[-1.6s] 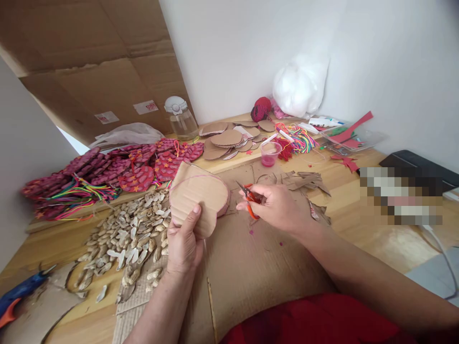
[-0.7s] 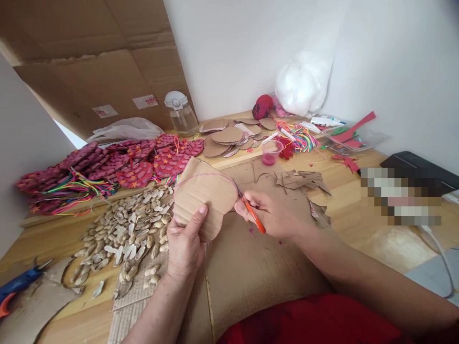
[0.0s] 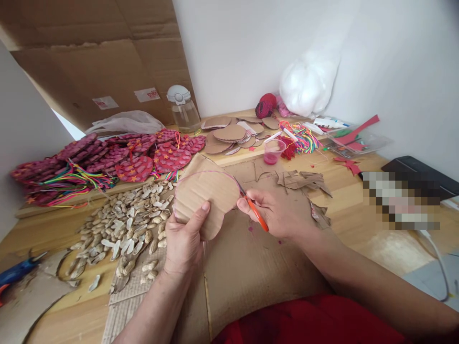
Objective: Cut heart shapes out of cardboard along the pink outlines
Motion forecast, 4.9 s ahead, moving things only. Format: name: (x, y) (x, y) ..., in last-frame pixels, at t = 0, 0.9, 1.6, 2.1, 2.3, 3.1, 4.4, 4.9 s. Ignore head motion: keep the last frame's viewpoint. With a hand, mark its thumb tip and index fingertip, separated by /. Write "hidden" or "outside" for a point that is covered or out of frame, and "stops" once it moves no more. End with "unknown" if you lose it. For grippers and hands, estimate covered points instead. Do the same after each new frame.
left hand: (209, 203)/(194, 190) (210, 203)/(197, 189) (210, 203)/(200, 191) (210, 204)/(198, 189) (210, 204)/(198, 190) (209, 204)/(198, 188) (204, 202)/(185, 186) (206, 204)/(188, 185)

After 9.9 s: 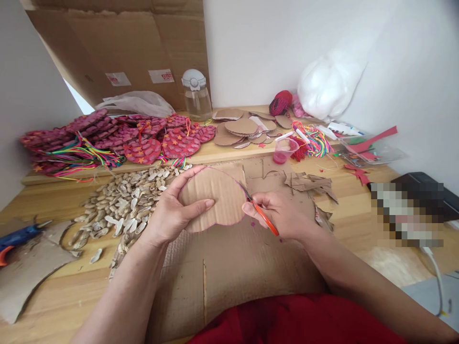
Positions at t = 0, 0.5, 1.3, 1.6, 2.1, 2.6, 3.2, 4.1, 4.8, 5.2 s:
heart-shaped cardboard piece with pink outline: (213, 195) (213, 194) (212, 197) (211, 197) (210, 196) (208, 192) (220, 205) (221, 210) (208, 192) (203, 189)
orange-handled scissors: (259, 209) (257, 209) (256, 209) (256, 209) (253, 210) (255, 209) (260, 204) (269, 196) (263, 206) (253, 201)
left hand: (214, 200)/(202, 170) (212, 200)/(201, 169) (210, 199)/(204, 172) (211, 199)/(203, 171) (210, 198)/(202, 170) (203, 192)/(191, 164) (216, 206)/(211, 177) (218, 208)/(215, 180) (206, 192)/(194, 165) (202, 190)/(190, 163)

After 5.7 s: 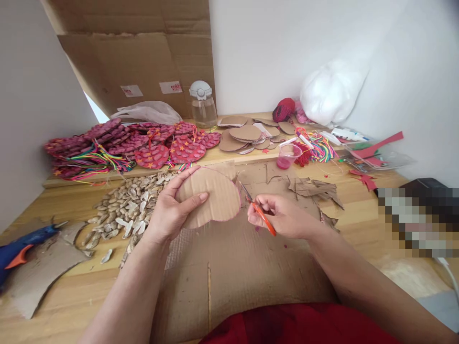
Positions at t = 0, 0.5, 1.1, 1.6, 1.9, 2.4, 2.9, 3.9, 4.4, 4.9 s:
heart-shaped cardboard piece with pink outline: (208, 193) (206, 194) (213, 206) (224, 238) stops
orange-handled scissors: (258, 209) (252, 205) (249, 203) (241, 205) (235, 202) (247, 196) (244, 223) (234, 213) (236, 215) (245, 215)
left hand: (207, 194)/(196, 169) (206, 194)/(196, 170) (214, 201)/(207, 179) (233, 209)/(231, 191) (233, 203)/(230, 192) (227, 207)/(231, 192) (234, 206)/(241, 207) (220, 193)/(223, 211) (223, 198)/(214, 220) (237, 214)/(226, 233)
right hand: (246, 221)/(254, 220) (247, 216)/(254, 213) (246, 210)/(252, 210) (245, 212)/(249, 208) (249, 210)/(242, 199) (262, 191)/(253, 202) (256, 199)/(258, 217) (234, 226)/(244, 233) (235, 223)/(246, 232) (244, 213)/(249, 222)

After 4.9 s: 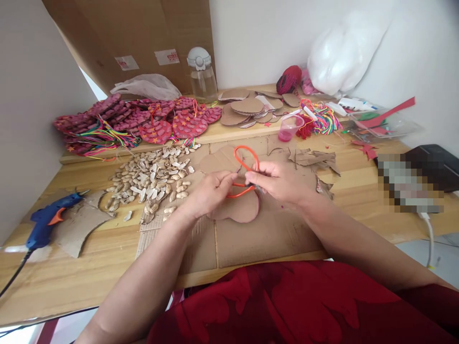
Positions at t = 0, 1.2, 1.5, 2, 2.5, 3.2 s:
orange-handled scissors: (246, 178) (236, 179) (237, 181) (238, 184) (242, 169) (236, 174)
left hand: (238, 177)/(229, 193) (220, 160)/(217, 178) (225, 163)/(220, 181) (231, 176)/(228, 187) (223, 160)/(224, 156) (225, 171)/(227, 159)
right hand: (245, 175)/(249, 185) (236, 183)/(238, 195) (235, 192)/(239, 195) (236, 192)/(243, 197) (240, 176)/(243, 182) (238, 184)/(245, 191)

